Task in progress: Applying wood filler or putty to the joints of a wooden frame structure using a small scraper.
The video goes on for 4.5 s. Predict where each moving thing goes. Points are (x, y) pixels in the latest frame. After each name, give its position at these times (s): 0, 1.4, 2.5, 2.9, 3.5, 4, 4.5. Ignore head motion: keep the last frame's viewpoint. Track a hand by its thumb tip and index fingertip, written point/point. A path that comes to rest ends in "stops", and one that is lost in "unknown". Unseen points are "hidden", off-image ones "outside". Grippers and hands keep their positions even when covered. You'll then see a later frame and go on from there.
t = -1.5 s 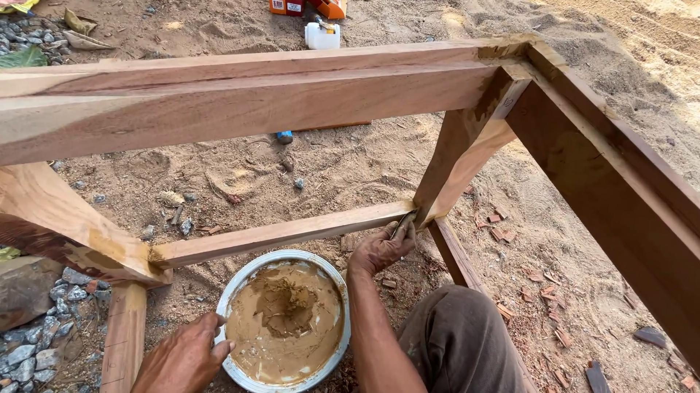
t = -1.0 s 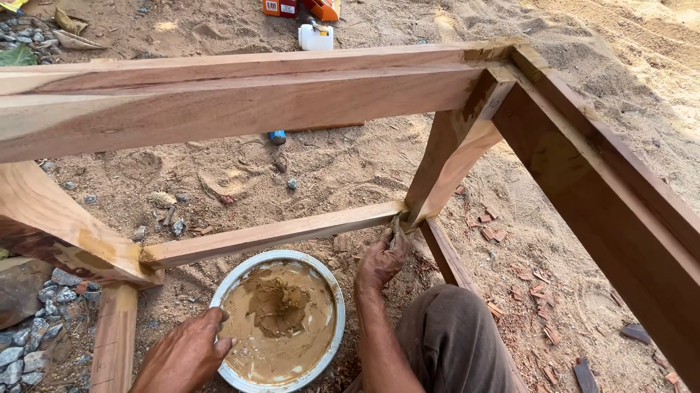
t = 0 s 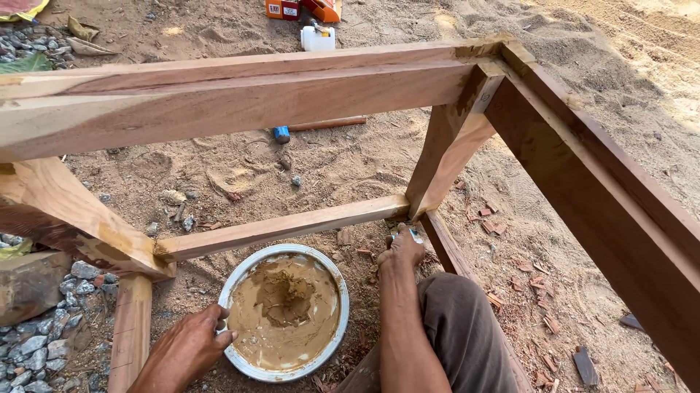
right hand: (399, 228)/(404, 235) (399, 234)/(400, 237) (390, 243)/(395, 247) (395, 230)/(399, 233) (393, 240)/(397, 242) (399, 227)/(402, 230) (402, 224)/(410, 233)

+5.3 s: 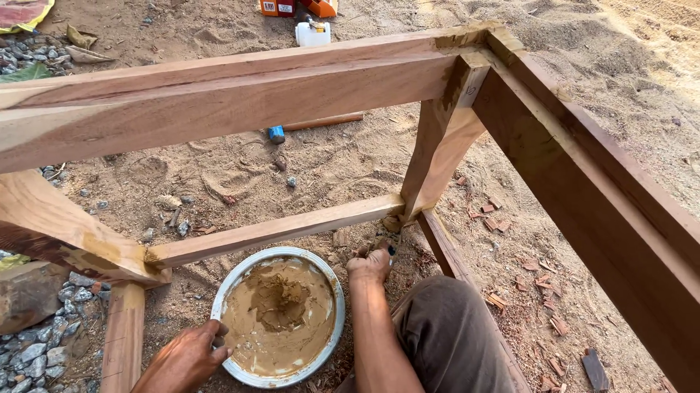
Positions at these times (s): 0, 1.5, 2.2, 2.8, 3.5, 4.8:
small putty scraper: (382, 250) (372, 236) (372, 237) (375, 246) (339, 277) (325, 284)
round metal bowl of wood filler: (278, 317) (277, 319) (277, 318) (269, 327) (263, 342) (274, 313)
left hand: (226, 351)/(219, 338) (227, 353)/(221, 343) (229, 350)/(224, 338) (220, 352)/(218, 336) (214, 346)/(210, 325) (190, 307)/(188, 299)
right hand: (384, 238)/(381, 242) (381, 229)/(389, 229) (371, 238)/(381, 232) (367, 254)/(385, 247) (343, 280)/(347, 265) (332, 293)/(331, 276)

